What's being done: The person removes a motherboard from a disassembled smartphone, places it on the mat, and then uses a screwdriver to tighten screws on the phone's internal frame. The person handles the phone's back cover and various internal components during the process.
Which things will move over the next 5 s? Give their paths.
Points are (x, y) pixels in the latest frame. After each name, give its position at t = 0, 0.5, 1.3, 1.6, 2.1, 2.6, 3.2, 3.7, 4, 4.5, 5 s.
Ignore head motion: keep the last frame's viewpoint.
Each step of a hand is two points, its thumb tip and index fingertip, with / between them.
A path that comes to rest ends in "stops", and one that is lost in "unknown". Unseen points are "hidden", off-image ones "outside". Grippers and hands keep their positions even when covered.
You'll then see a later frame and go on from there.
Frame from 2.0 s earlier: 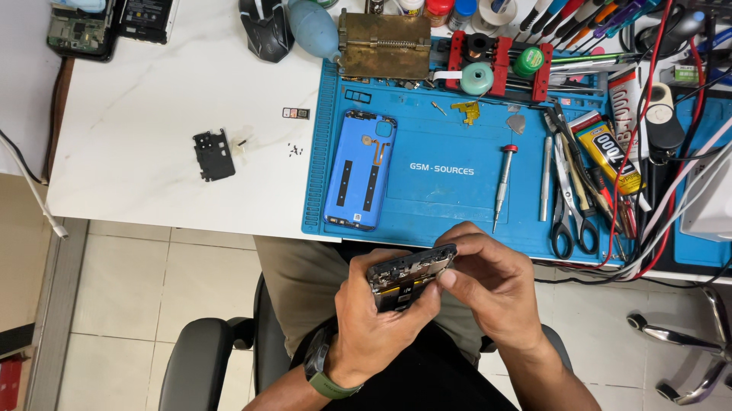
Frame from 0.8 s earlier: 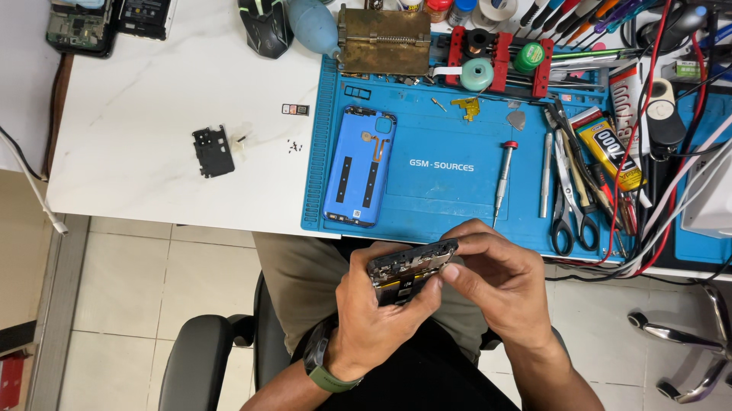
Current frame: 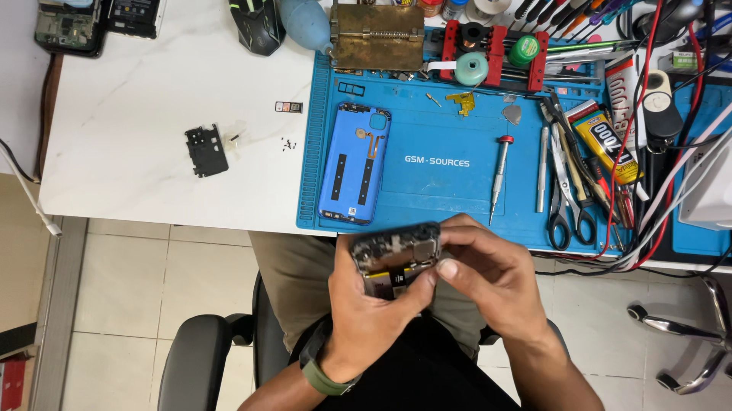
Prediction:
opened smartphone with exposed battery: (396, 265) (401, 267) (378, 254) (348, 236) (349, 221) (351, 217) (354, 217) (382, 230) (412, 251) (417, 264) (420, 259)
left hand: (433, 273)/(389, 229) (426, 262)/(395, 223) (406, 237)/(368, 208) (366, 208)/(329, 193) (368, 189)/(330, 171) (371, 188)/(333, 171) (369, 189)/(334, 179) (405, 223)/(373, 204) (423, 255)/(403, 225) (428, 273)/(407, 225) (432, 273)/(414, 230)
right hand: (446, 266)/(436, 240) (441, 259)/(435, 235) (417, 257)/(410, 224) (400, 259)/(393, 236) (401, 264)/(394, 223) (403, 262)/(397, 222) (413, 262)/(398, 223) (428, 251)/(422, 224) (449, 234)/(454, 208) (442, 260)/(450, 215) (438, 251)/(445, 228)

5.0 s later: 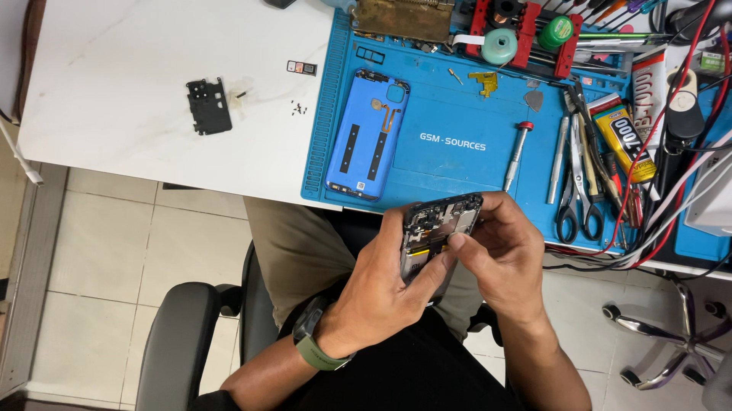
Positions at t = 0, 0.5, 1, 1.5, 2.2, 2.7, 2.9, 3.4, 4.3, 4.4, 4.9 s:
opened smartphone with exposed battery: (435, 242) (411, 223) (424, 173) (470, 147) (429, 159) stops
blue phone back cover: (368, 135) (368, 135) (368, 135) (366, 130) (347, 134) (423, 136) (450, 138) (476, 149) (449, 164) (459, 160) (500, 149)
black plastic motherboard cover: (208, 106) (208, 106) (208, 106) (208, 106) (208, 106) (208, 106) (208, 106) (190, 102) (343, 192) (348, 188) (361, 106)
piece of clear tape: (239, 95) (239, 95) (239, 95) (239, 95) (239, 95) (239, 95) (239, 95) (204, 76) (374, 192) (377, 186) (391, 105)
left hand: (451, 256)/(431, 211) (405, 213)/(391, 172) (397, 198)/(395, 165) (381, 173)/(358, 122) (377, 190)/(325, 133) (427, 204)/(384, 143) (327, 154)/(287, 101) (191, 107)/(169, 61) (350, 224)/(347, 163) (353, 221)/(346, 155) (369, 137)/(352, 65)
right hand: (454, 235)/(461, 213) (429, 231)/(453, 167) (422, 222)/(460, 149) (465, 196)/(514, 138) (429, 190)/(429, 127) (427, 178)/(409, 167) (456, 162)/(446, 140) (521, 150)/(458, 143) (448, 209)/(461, 148) (455, 201)/(470, 145) (489, 189)/(514, 133)

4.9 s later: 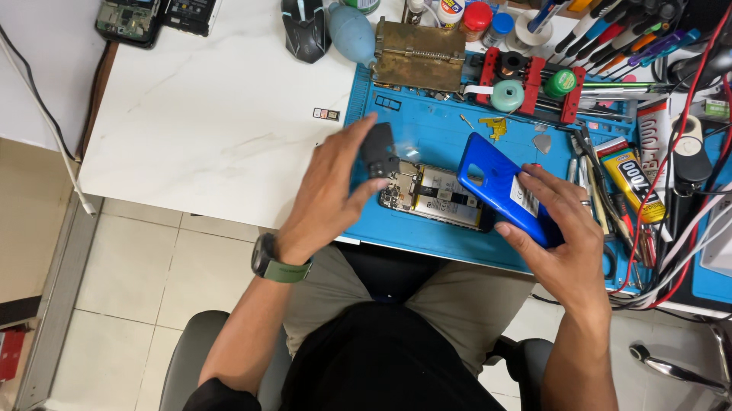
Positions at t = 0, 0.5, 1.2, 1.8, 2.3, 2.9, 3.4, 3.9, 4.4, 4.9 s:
opened smartphone with exposed battery: (437, 196) (437, 196) (437, 196) (437, 196) (437, 196) (437, 196) (437, 196) (437, 199) (409, 191) (455, 314)
blue phone back cover: (509, 192) (506, 183) (526, 195) (508, 188) stops
black plastic motherboard cover: (380, 152) (352, 187) (414, 202) (399, 186) (409, 180) (401, 180) (394, 174) (482, 180) (502, 193) (527, 199)
piece of clear tape: (407, 150) (369, 183) (443, 201) (435, 203) (466, 200) (453, 155) (404, 132) (523, 128) (540, 148) (573, 156)
left hand: (387, 179)/(373, 117) (361, 210)/(345, 157) (416, 235)/(414, 171) (403, 215)/(400, 148) (402, 207)/(422, 137) (394, 202)/(409, 137) (378, 196)/(366, 122) (391, 219)/(398, 130) (384, 202)/(343, 140) (399, 246)/(468, 239)
right hand: (499, 228)/(522, 177) (512, 218)/(516, 177) (546, 195)/(566, 167) (436, 210)/(436, 209) (497, 199)/(494, 194) (433, 211)/(466, 151) (395, 191)/(409, 126) (505, 166)/(536, 124) (526, 181)/(556, 151) (556, 185)/(589, 157)

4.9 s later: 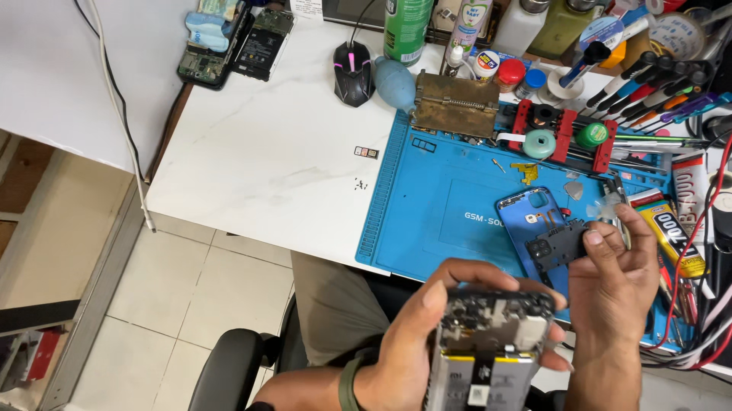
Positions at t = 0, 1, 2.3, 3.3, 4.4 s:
opened smartphone with exposed battery: (486, 356) hidden (463, 284) (459, 290) (476, 310)
black plastic motherboard cover: (558, 245) (556, 248) (461, 251) (456, 253) (478, 276)
piece of clear tape: (605, 207) (600, 210) (540, 218) (531, 215) (533, 231)
left hand: (441, 287)/(504, 284) outside/(564, 410) (412, 255)/(456, 226) (432, 264)/(461, 228) (466, 285)/(467, 267)
right hand: (589, 235)/(622, 209) (586, 237)/(618, 212) (500, 244)/(552, 226) (478, 243)/(539, 225) (493, 268)/(545, 239)

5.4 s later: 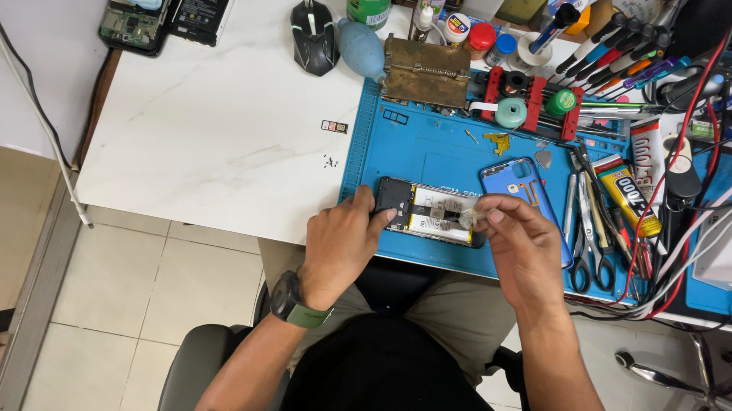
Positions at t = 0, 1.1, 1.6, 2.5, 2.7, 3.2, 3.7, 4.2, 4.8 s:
piece of clear tape: (457, 215) (438, 216) (431, 220) (393, 244) (376, 257) (357, 271) hidden hidden hidden
left hand: (391, 213)/(370, 214) (427, 200)/(423, 209) (434, 219)/(430, 221) (384, 249)/(380, 240) (371, 271)/(373, 257) (346, 285)/(357, 263) (288, 257)/(292, 259) (280, 243)/(282, 236) (252, 176)/(261, 173)
right hand: (491, 213)/(484, 203) (445, 225)/(454, 213) (441, 216)/(436, 216) (401, 243)/(404, 242) (383, 249)/(385, 255) (359, 293)/(356, 281) (585, 211)/(579, 201) (555, 200)/(554, 198) (564, 194)/(562, 199)

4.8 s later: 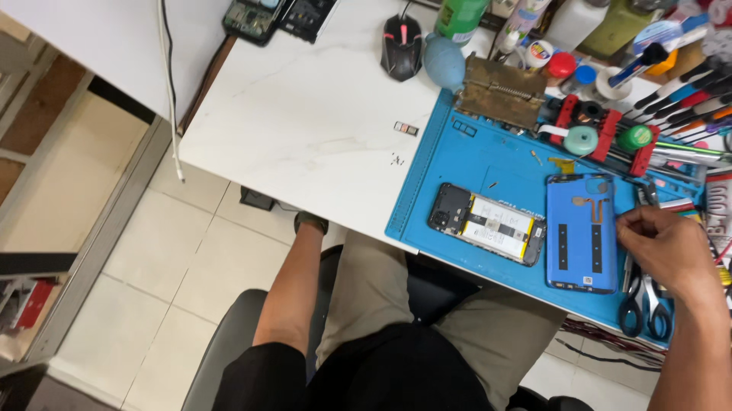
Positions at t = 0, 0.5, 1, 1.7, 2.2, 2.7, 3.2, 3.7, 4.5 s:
silver screwdriver with red cap: hidden hidden (644, 233) (637, 242) (701, 241) (547, 169) (459, 140) (447, 145) (528, 193)
left hand: (313, 166)/(321, 165) (286, 151)/(333, 127) (344, 208)/(335, 190) (469, 234)/(473, 209) (468, 235)/(464, 203) stops
right hand: (622, 230)/(619, 235) (613, 223)/(609, 210) (674, 234)/(678, 220) (641, 232)/(652, 208) (718, 236)/outside (556, 158)/(575, 141) (468, 124)/(476, 107) (455, 128)/(463, 110) (548, 183)/(559, 166)

